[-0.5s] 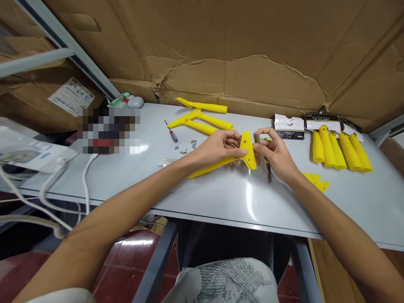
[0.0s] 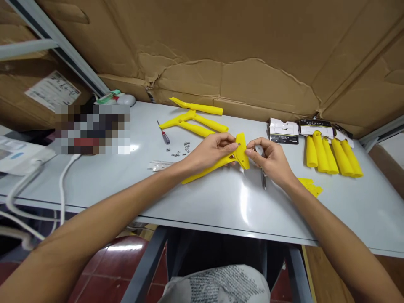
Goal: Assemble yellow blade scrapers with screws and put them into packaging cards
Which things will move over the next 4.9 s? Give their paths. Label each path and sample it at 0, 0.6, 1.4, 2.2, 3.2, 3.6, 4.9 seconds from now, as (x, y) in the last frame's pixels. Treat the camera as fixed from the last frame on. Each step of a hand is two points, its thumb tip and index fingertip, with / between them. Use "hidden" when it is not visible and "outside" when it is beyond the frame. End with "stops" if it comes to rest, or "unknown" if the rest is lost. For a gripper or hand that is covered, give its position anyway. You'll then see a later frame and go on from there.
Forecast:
yellow scraper handle: (216, 167) (227, 157) (232, 156) (214, 176) (215, 167) (217, 166) (220, 166)
left hand: (248, 147)/(239, 148) (240, 145)/(237, 148) (238, 145)/(239, 148) (242, 152)/(239, 151) (240, 145)/(239, 136) (241, 144)/(241, 128) (247, 149)/(245, 131)
right hand: (242, 152)/(247, 149) (239, 152)/(246, 151) (244, 150)/(248, 152) (238, 150)/(247, 151) (248, 143)/(257, 145) (247, 147)/(256, 142) (244, 150)/(247, 148)

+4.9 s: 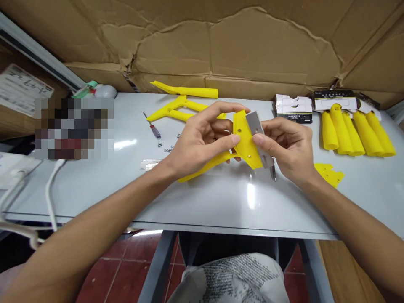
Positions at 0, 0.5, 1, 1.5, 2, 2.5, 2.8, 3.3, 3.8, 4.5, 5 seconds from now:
yellow scraper handle: (218, 161) (217, 158) (210, 151) (224, 145) (231, 149) (225, 153) (234, 144) (233, 140) (209, 152) (206, 156) (212, 159)
yellow clamp plate: (246, 140) (243, 136) (233, 121) (240, 131) (245, 142) (244, 140) (245, 141) (246, 140) (255, 126) (253, 143) (253, 143)
metal scraper blade: (259, 139) (258, 139) (256, 141) (251, 141) (251, 139) (250, 136) (252, 134) (245, 121) (265, 124) (270, 114) (253, 138)
left hand: (250, 136)/(246, 113) (249, 136)/(245, 112) (238, 119)/(232, 99) (247, 136)/(247, 117) (252, 147)/(249, 143) (250, 148)/(246, 138) (251, 149)/(245, 139) (253, 146)/(241, 136) (247, 135)/(233, 130) (248, 136)/(231, 137) (254, 141)/(237, 140)
right hand: (247, 138)/(250, 135) (246, 144)/(255, 157) (248, 139)/(243, 150) (253, 142)/(237, 144) (252, 141)/(248, 143) (250, 142)/(250, 143) (250, 138)/(253, 141) (246, 140)/(247, 141) (249, 133)/(265, 131) (267, 115)/(272, 122) (246, 141)/(256, 114)

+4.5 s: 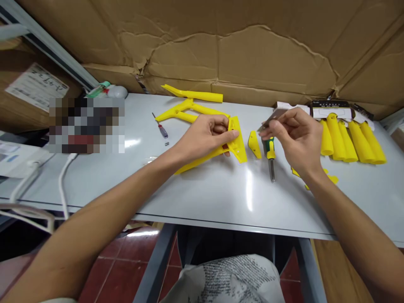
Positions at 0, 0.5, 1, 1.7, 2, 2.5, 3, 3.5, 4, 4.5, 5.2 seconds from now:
yellow scraper handle: (211, 155) (217, 158) (221, 160) (232, 151) (230, 147) (211, 149) (210, 151) (215, 153) (222, 154) (218, 157) (217, 157)
yellow clamp plate: (254, 145) (254, 145) (254, 145) (254, 145) (254, 145) (252, 140) (254, 128) (246, 138) (243, 140) stops
metal scraper blade: (271, 120) (255, 141) (252, 147) (249, 146) (245, 142) (236, 128) (237, 130) (237, 127) (241, 125) (248, 137) (250, 141)
left hand: (251, 138)/(235, 139) (256, 143)/(241, 142) (258, 149)/(242, 146) (251, 151)/(240, 151) (251, 146)/(238, 142) (249, 134)/(234, 129) (245, 138)/(236, 131) (242, 144)/(236, 139) (249, 149)/(241, 141) (255, 152)/(242, 147) (256, 149)/(247, 147)
right hand: (269, 120)/(272, 127) (249, 143)/(259, 119) (243, 146)/(253, 144) (239, 145)/(251, 146) (252, 130)/(254, 139) (255, 148)/(250, 137) (249, 141)/(257, 135) (239, 148)/(252, 146) (238, 149)/(245, 145) (237, 150)/(250, 147) (246, 142)/(251, 145)

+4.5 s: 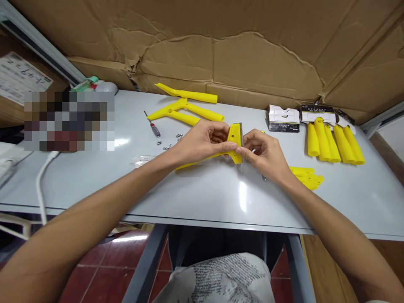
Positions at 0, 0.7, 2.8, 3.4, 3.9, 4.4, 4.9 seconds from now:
yellow scraper handle: (211, 157) (210, 157) hidden (219, 230) (219, 157) (228, 167) (226, 168)
yellow clamp plate: (235, 143) (235, 142) hidden (240, 200) (248, 144) (246, 158) (247, 159)
metal scraper blade: (241, 138) (242, 141) hidden (249, 194) (255, 144) (254, 158) (255, 157)
green and yellow screwdriver: (264, 157) (264, 157) (263, 150) (268, 153) (272, 160) stops
right hand: (230, 150)/(243, 147) (239, 143)/(244, 146) (257, 154)/(258, 152) (263, 152)/(258, 150) (246, 139)/(253, 139) (243, 149)/(249, 139) (241, 152)/(250, 142)

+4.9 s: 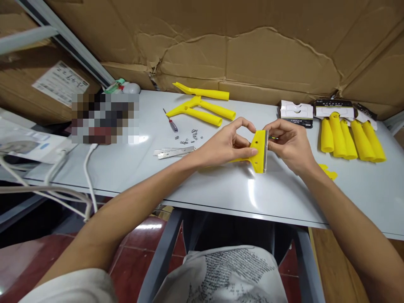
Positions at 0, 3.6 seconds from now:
yellow scraper handle: (238, 160) (250, 141)
yellow clamp plate: (258, 151) (277, 137)
metal scraper blade: (266, 151) (283, 136)
right hand: (252, 145)/(262, 136) (276, 135)/(284, 121)

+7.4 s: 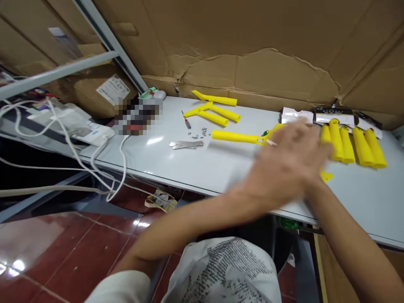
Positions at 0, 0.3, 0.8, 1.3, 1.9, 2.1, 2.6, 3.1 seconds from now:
yellow scraper handle: (245, 138) (239, 141) (211, 109) (211, 121) (219, 145) (214, 148) (221, 157) (223, 156)
yellow clamp plate: (273, 131) (268, 142) (233, 85) (231, 102) (244, 129) (239, 133) (249, 143) (249, 140)
metal scraper blade: (259, 114) (252, 103) (239, 83) (235, 101) (248, 129) (243, 133) (255, 133) (255, 132)
left hand: (305, 159)/(323, 146) (266, 145)/(270, 137) (233, 90)/(232, 88) (230, 103)/(227, 99) (250, 134)/(240, 126) (248, 139)/(235, 130) (251, 148)/(245, 141) (253, 147)/(245, 140)
right hand: (275, 131)/(284, 130) (266, 134)/(278, 129) (251, 135)/(254, 140) (236, 152)/(232, 155) (243, 161)/(241, 167) (244, 157)/(240, 164) (251, 138)/(250, 138) (249, 138)/(250, 140)

